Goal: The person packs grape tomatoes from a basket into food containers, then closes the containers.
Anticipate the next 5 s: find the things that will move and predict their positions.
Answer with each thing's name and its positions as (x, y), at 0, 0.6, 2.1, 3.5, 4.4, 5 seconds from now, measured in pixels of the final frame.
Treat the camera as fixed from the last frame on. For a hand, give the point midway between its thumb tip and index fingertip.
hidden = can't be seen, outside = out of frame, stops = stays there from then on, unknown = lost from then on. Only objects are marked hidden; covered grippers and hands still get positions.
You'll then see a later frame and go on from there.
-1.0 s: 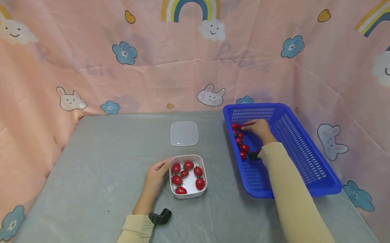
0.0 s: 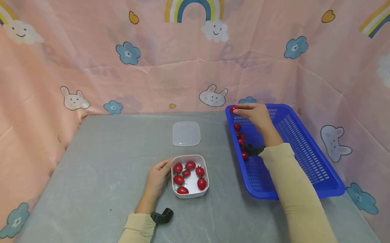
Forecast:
red grape tomato: (233, 109) (212, 122) (187, 166) (188, 179) (192, 183) (192, 183)
right hand: (240, 108) (219, 120) (191, 166) (191, 179) (209, 143) (237, 115)

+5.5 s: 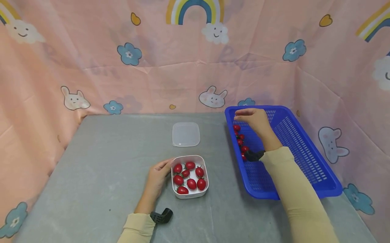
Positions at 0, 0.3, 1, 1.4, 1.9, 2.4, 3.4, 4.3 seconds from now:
red grape tomato: (237, 128) (237, 128) (237, 128) (236, 128) (237, 121) (233, 112) (207, 135) (191, 159)
right hand: (240, 115) (244, 119) (241, 124) (240, 127) (243, 119) (238, 109) (213, 132) (195, 158)

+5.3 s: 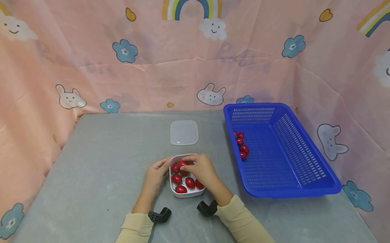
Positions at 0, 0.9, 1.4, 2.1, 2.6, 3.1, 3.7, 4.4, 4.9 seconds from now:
right hand: (187, 164) (188, 160) (210, 139) (242, 119) (248, 120) (248, 128) (245, 132) (248, 130) (250, 131)

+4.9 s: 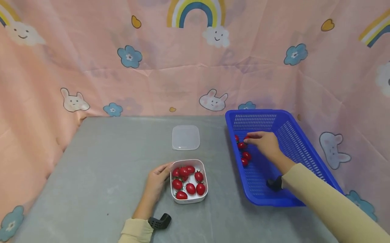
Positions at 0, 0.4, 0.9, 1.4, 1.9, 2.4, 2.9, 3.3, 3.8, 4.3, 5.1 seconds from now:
red grape tomato: (247, 138) (249, 136) (243, 132) (234, 137) (220, 146) (200, 162) (184, 173) (184, 176) (183, 178) (184, 183) (184, 183)
right hand: (251, 137) (252, 133) (248, 130) (238, 134) (223, 143) (203, 159) (189, 171) (187, 174) (187, 176) (190, 163) (233, 115)

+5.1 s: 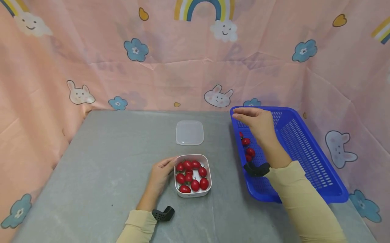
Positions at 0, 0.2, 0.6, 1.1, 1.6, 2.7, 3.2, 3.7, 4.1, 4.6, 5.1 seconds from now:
red grape tomato: (241, 135) (241, 135) (241, 135) (241, 135) (242, 134) (242, 115) (226, 122) (200, 143) (187, 162) (185, 169) (184, 170)
right hand: (239, 112) (247, 111) (252, 116) (250, 125) (248, 130) (248, 113) (233, 119) (207, 141) (194, 158) (189, 167) (189, 169)

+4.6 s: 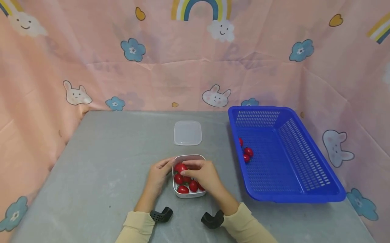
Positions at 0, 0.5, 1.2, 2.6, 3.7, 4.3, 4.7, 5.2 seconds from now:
red grape tomato: (241, 142) (241, 142) (241, 142) (241, 142) (242, 140) (247, 119) (226, 126) (199, 153)
right hand: (187, 167) (187, 169) (192, 161) (249, 128) (244, 139) (250, 115) (231, 121) (204, 149)

